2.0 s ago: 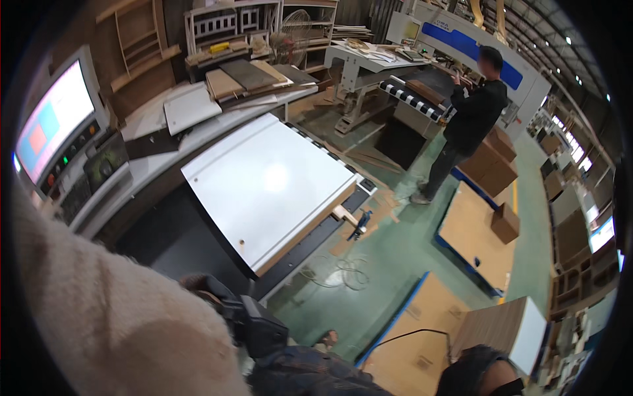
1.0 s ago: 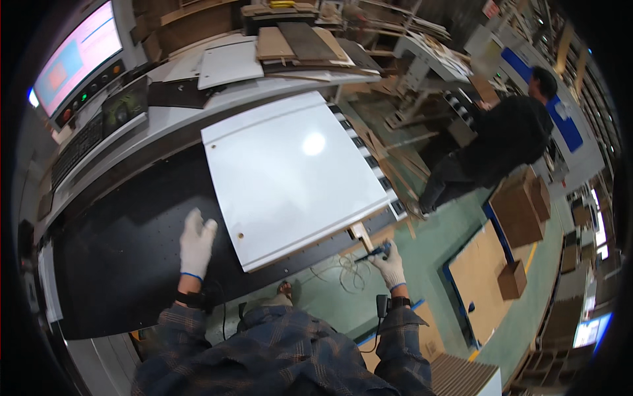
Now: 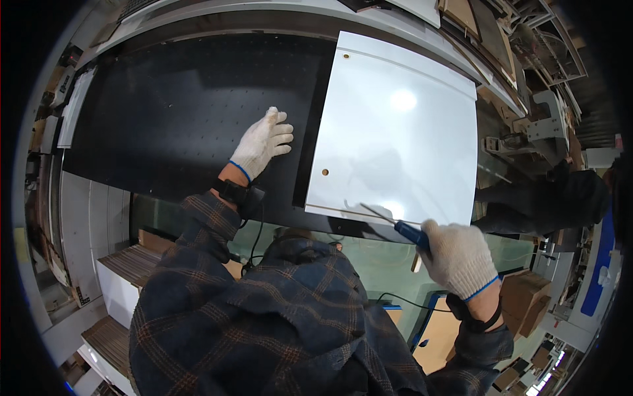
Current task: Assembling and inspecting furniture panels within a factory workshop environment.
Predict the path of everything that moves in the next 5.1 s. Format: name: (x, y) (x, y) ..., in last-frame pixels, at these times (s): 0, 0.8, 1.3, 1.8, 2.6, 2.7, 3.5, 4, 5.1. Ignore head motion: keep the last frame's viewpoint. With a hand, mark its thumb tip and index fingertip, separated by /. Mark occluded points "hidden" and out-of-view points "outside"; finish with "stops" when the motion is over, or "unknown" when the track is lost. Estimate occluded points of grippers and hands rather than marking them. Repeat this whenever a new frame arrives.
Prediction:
blue air blow gun: (409, 233) (431, 73) (515, 238) (420, 253) (452, 284) (452, 284) hidden hidden hidden
left hand: (273, 109)/(285, 120) (341, 141)/(324, 112) (325, 125)/(313, 109) (282, 101)/(293, 116) (427, 323)/(432, 314) (424, 329)/(428, 320) (490, 306)/(490, 300) (509, 300)/(508, 295) (554, 235)/(556, 227)
right hand: (425, 247)/(436, 237) (442, 87)/(452, 90) (514, 248)/(521, 244) (407, 268)/(410, 253) (390, 305)/(392, 295) (391, 308)/(392, 299) (468, 318)/(465, 317) (489, 311)/(485, 310) (555, 244)/(556, 239)

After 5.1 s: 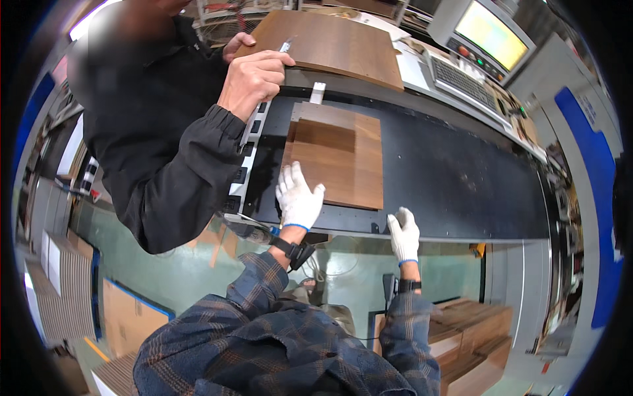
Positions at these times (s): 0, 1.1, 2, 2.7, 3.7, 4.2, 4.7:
brown wood-grain panel: (460, 392) (460, 392) (460, 392) (452, 391) (464, 367) (510, 313) (532, 254)
left hand: (319, 187)/(293, 162) (281, 166)/(268, 170) (407, 295)/(407, 287) (468, 318)/(465, 319) (475, 351)/(468, 353) (529, 292)/(522, 295) (522, 212)/(518, 212)
right hand: (390, 217)/(400, 209) (357, 167)/(368, 170) (455, 313)/(451, 312) (444, 379)/(442, 393) (443, 393)/outside (498, 353)/(496, 350) (538, 278)/(537, 276)

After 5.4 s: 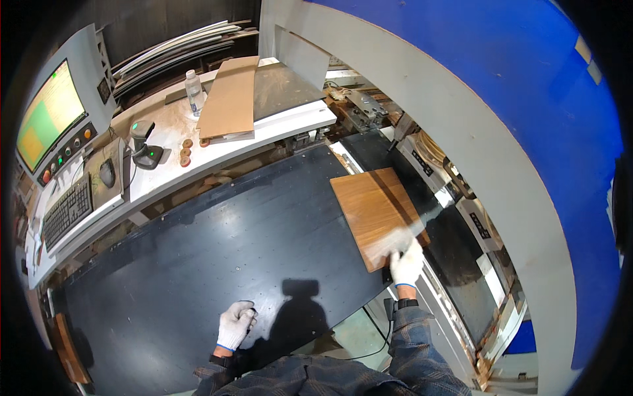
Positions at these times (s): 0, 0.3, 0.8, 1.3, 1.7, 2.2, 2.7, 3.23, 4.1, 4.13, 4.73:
brown wood-grain panel: (378, 215) (391, 209) (391, 190) (370, 157) (379, 160) (385, 184) (386, 163) (386, 158) hidden hidden hidden
left hand: (249, 312)/(251, 306) (246, 330)/(242, 324) (267, 334)/(255, 327) (266, 338)/(255, 332) (264, 337)/(253, 330) (259, 333)/(248, 326) (262, 335)/(253, 325) (265, 336)/(256, 326) (296, 387)/(293, 384) (295, 391)/(292, 389) outside
right hand: (395, 249)/(410, 238) (361, 226)/(365, 209) (363, 232)/(362, 214) (360, 191)/(358, 178) (367, 188)/(368, 176) (367, 201)/(366, 184) (372, 204)/(372, 184) (374, 206)/(373, 189) (296, 271)/(281, 263) (285, 290)/(269, 286) outside

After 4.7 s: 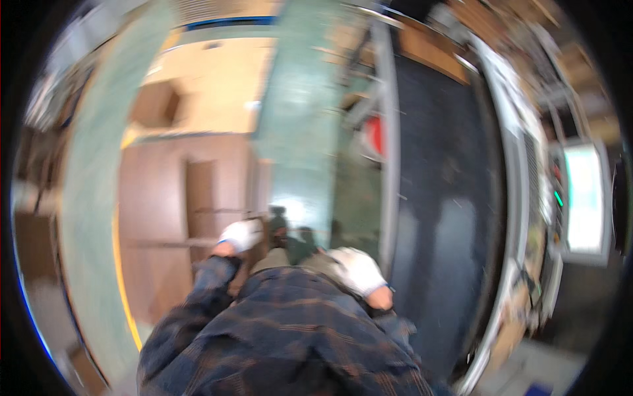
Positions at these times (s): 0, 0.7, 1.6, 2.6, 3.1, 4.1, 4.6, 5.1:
left hand: (263, 237)/(258, 234) (317, 141)/(318, 137) (289, 82)/(285, 85) (260, 62)/(260, 66) (266, 30)/(266, 31) outside outside outside
right hand: (335, 265)/(333, 255) (367, 192)/(367, 187) (343, 69)/(340, 65) (317, 5)/(313, 7) outside outside outside outside

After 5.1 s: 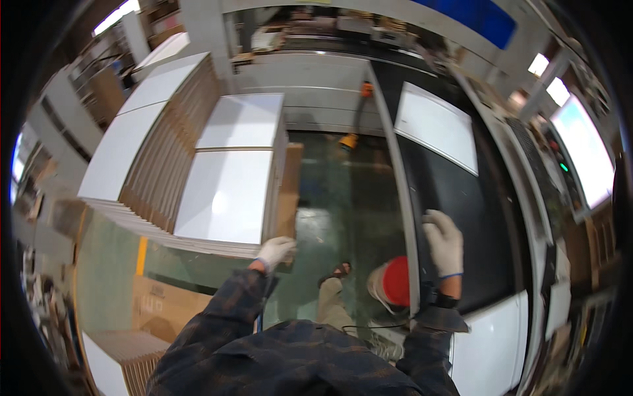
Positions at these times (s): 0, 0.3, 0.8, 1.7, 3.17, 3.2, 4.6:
white grooved panel: (437, 127) (437, 127) (434, 132) (379, 174) (497, 349) (496, 349) hidden
left hand: (291, 244)/(294, 245) (345, 186)/(345, 187) (382, 143)/(368, 138) (315, 140)/(320, 150) (474, 317)/(458, 312) (473, 318)/(458, 311) (249, 257)/(257, 260)
right hand: (428, 229)/(428, 217) (459, 182)/(463, 176) (465, 172)/(473, 174) (404, 237)/(412, 245) outside outside (283, 160)/(282, 146)

